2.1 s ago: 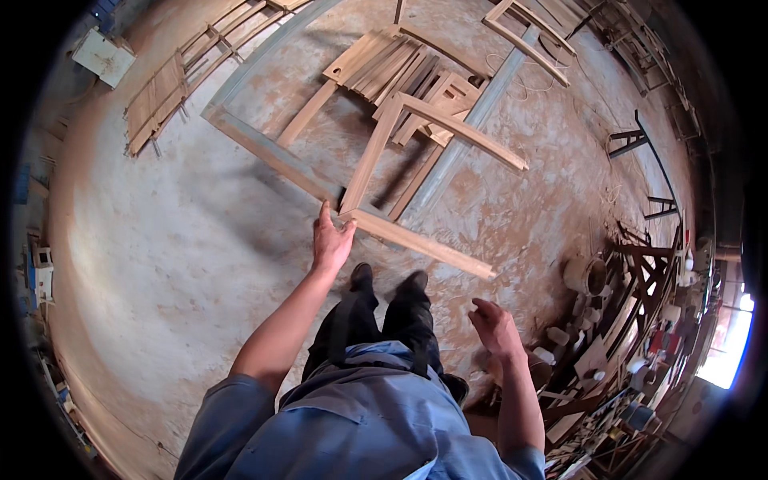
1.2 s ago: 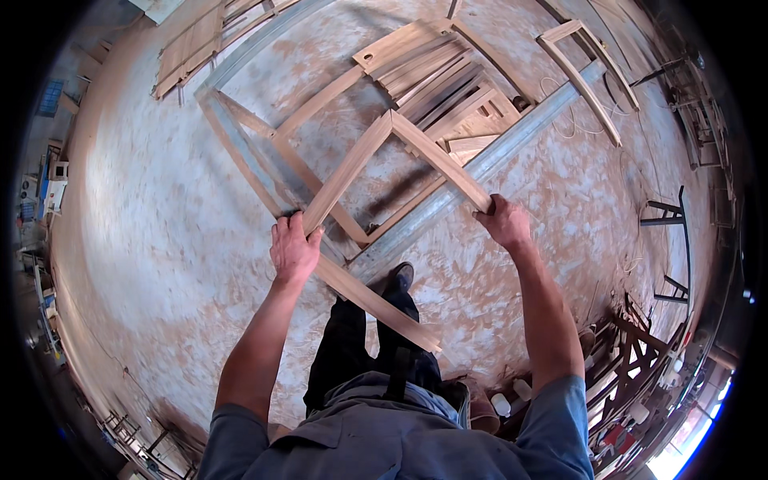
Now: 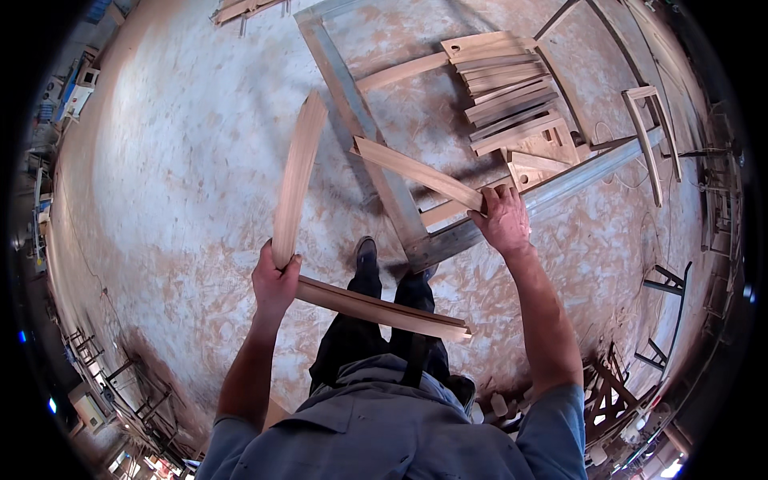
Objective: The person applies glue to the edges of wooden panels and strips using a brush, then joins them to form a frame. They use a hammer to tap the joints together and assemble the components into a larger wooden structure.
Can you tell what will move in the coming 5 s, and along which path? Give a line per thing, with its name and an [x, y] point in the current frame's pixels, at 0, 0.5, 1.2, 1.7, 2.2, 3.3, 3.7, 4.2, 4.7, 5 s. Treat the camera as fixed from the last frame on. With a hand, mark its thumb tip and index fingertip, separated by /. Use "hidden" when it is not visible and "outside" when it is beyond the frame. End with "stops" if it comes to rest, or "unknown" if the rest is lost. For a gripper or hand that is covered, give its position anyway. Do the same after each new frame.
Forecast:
grooved wooden strip with mitered ends: [296, 178] [300, 163] [233, 158] [297, 180] [432, 248] [551, 433] [567, 444] [569, 451] [558, 460] [558, 463]
grooved wooden strip with mitered ends: [378, 312] [395, 295] [423, 249] [430, 229] [466, 250] hidden hidden hidden hidden hidden
left hand: [294, 259]/[279, 240] [312, 243]/[298, 233] [255, 210]/[250, 207] [285, 228]/[289, 224] [380, 291]/[401, 255] [543, 434]/[550, 424] [569, 443]/[572, 434] [570, 455]/[573, 446] [561, 463]/[564, 454] [561, 467]/[563, 457]
right hand: [472, 213]/[487, 193] [418, 307]/[427, 294] [450, 276]/[458, 253] [456, 268]/[474, 238] [425, 363]/[432, 355] outside outside outside outside outside

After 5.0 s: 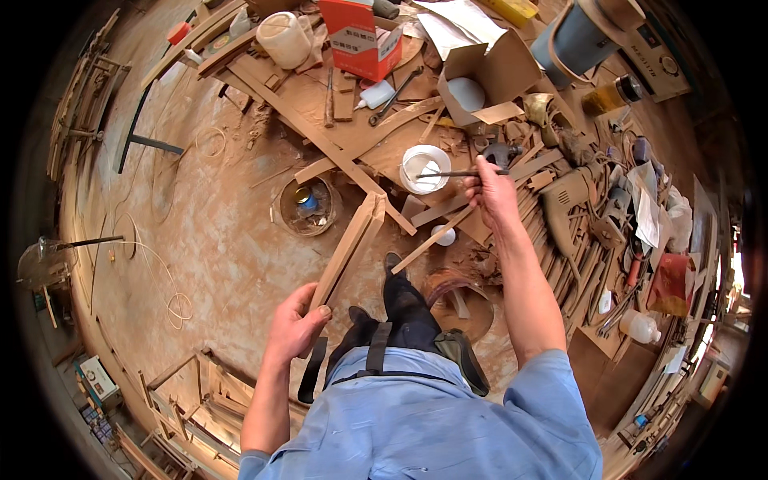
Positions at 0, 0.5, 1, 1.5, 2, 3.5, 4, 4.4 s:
grooved wooden strip with mitered ends: [344, 258] [335, 273] [316, 300] [298, 313] [290, 324] [285, 326] [289, 317] [204, 330]
thin dark-handled glue brush: [461, 174] [445, 197] [361, 256] [315, 296] [322, 281] [329, 297] [401, 220] [438, 175]
left hand: [328, 308]/[323, 285] [318, 321]/[320, 300] [304, 349]/[299, 326] [289, 361]/[289, 337] [280, 368]/[288, 347] [278, 369]/[288, 349] [280, 361]/[284, 340] [208, 335]/[207, 315]
right hand: [480, 158]/[475, 171] [492, 172]/[488, 180] [384, 231]/[391, 234] [345, 270]/[351, 275] [363, 249]/[361, 256] [376, 277]/[373, 279] [451, 207]/[442, 210] [447, 176]/[448, 168]

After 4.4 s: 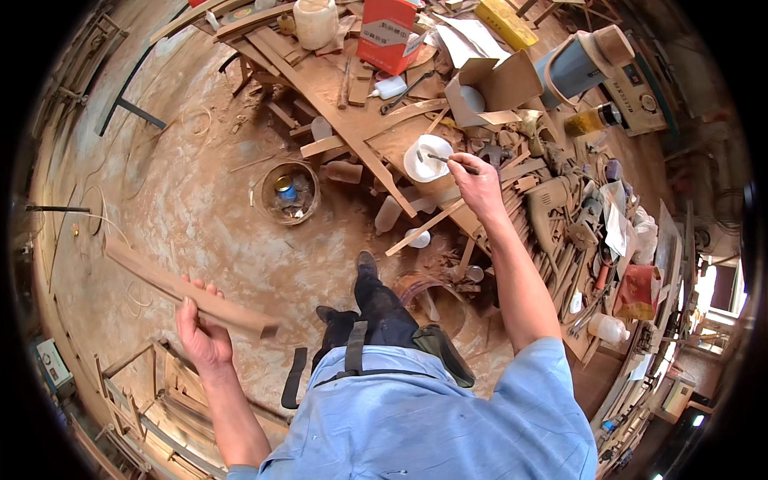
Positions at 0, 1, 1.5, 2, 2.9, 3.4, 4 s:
grooved wooden strip with mitered ends: [186, 294] [215, 284] [207, 299] [199, 304] [208, 302] stops
thin dark-handled glue brush: [449, 161] [366, 238] [341, 257] [333, 261] [342, 255] [318, 273] [330, 272]
left hand: [192, 299]/[190, 277] [202, 290]/[207, 277] [197, 305]/[201, 292] [195, 307]/[195, 292] [195, 308]/[201, 296] [195, 307]/[202, 298] [192, 309]/[197, 302]
right hand: [453, 165]/[453, 159] [409, 212]/[394, 224] [368, 237]/[359, 248] [357, 247]/[344, 257] [369, 248]/[357, 252] [350, 270]/[337, 271] [366, 268]/[352, 268]

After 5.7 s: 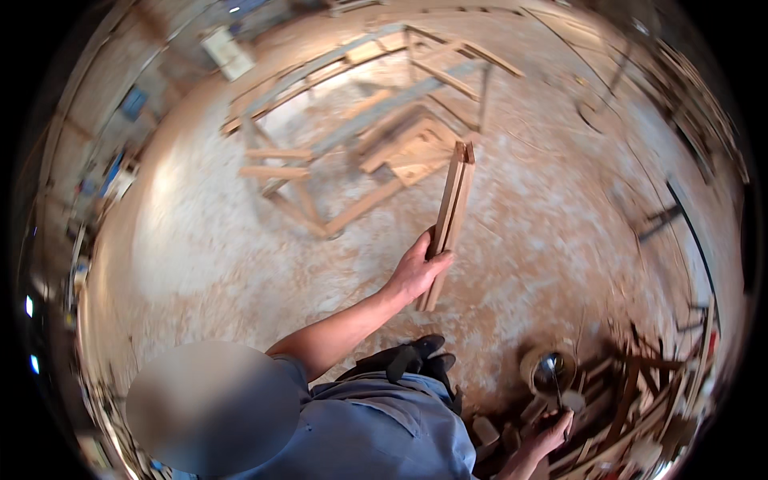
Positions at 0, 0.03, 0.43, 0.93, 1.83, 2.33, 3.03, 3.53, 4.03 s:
grooved wooden strip with mitered ends: [450, 222] [434, 224] [311, 223] [246, 147] [247, 119] [239, 124] stops
thin dark-handled glue brush: [558, 396] [560, 393] [550, 337] [469, 281] [368, 310] [315, 322] [279, 391] hidden hidden
left hand: [447, 255]/[440, 231] [432, 255]/[426, 232] [308, 254]/[301, 241] [240, 166]/[236, 161] [248, 131]/[244, 133] [216, 76]/[220, 69] [121, 101]/[117, 91] [123, 66]/[120, 58] [121, 50]/[118, 43]
right hand: [573, 411]/[564, 409] [574, 406]/[566, 403] [567, 349]/[561, 345] [481, 287]/[478, 293] [364, 320]/[368, 331] [318, 323]/[316, 321] [277, 403]/[276, 399] unknown

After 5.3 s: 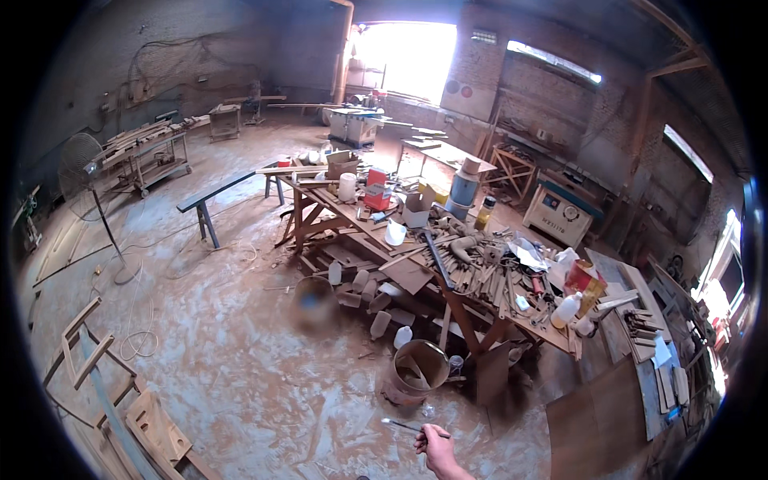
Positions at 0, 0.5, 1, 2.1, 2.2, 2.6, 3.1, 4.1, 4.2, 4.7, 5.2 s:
grooved wooden strip with mitered ends: hidden [204, 347] [245, 277] [316, 204] [317, 204] [309, 205] [298, 209] [294, 213] [293, 213] [292, 220] [292, 225]
thin dark-handled glue brush: [410, 428] [417, 324] [424, 252] [413, 237] [417, 232] [389, 205] [379, 204] [377, 207] [375, 205] [373, 207] [369, 216]
right hand: [426, 428]/[420, 430] [438, 323]/[431, 325] [433, 250]/[431, 251] [421, 233]/[419, 236] [428, 228]/[424, 232] [404, 200]/[399, 203] [393, 195]/[387, 202] [388, 203]/[384, 205] [385, 201]/[382, 204] [381, 205]/[379, 206] [381, 212]/[379, 215]

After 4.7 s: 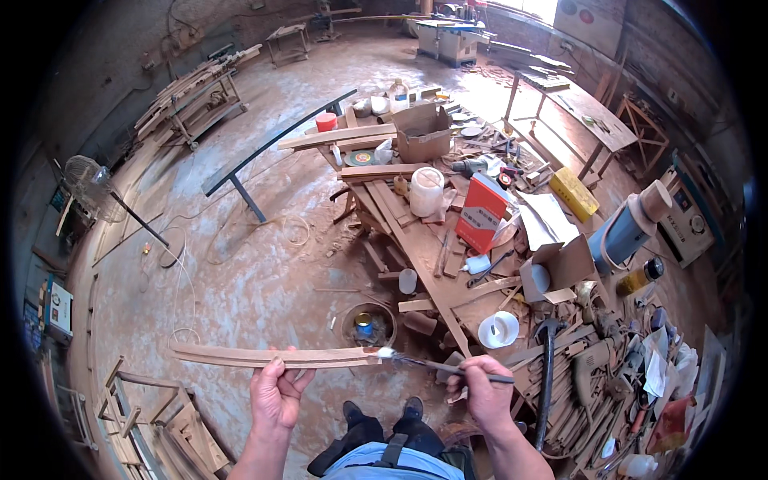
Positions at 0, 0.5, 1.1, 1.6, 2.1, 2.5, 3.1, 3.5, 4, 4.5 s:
grooved wooden strip with mitered ends: [276, 358] [280, 360] [283, 363] [280, 365] [287, 364] [302, 362] [316, 359] [300, 364] [222, 416] outside
thin dark-handled glue brush: [446, 367] [439, 363] [432, 369] [433, 367] [458, 362] [463, 365] [462, 368] [539, 339] hidden hidden
left hand: [278, 363]/[277, 351] [275, 363]/[283, 359] [278, 365]/[284, 362] [279, 367]/[285, 363] [284, 366]/[290, 362] [290, 364]/[299, 360] [303, 358]/[311, 355] [302, 368]/[300, 358] [259, 417]/[251, 409] outside
right hand: [469, 365]/[461, 368] [467, 356]/[460, 362] [471, 358]/[454, 367] [471, 355]/[459, 365] [501, 352]/[485, 360] [500, 358]/[484, 365] [495, 365]/[481, 369] [557, 335]/[550, 342] [547, 322]/[537, 326] [468, 369]/[462, 367]

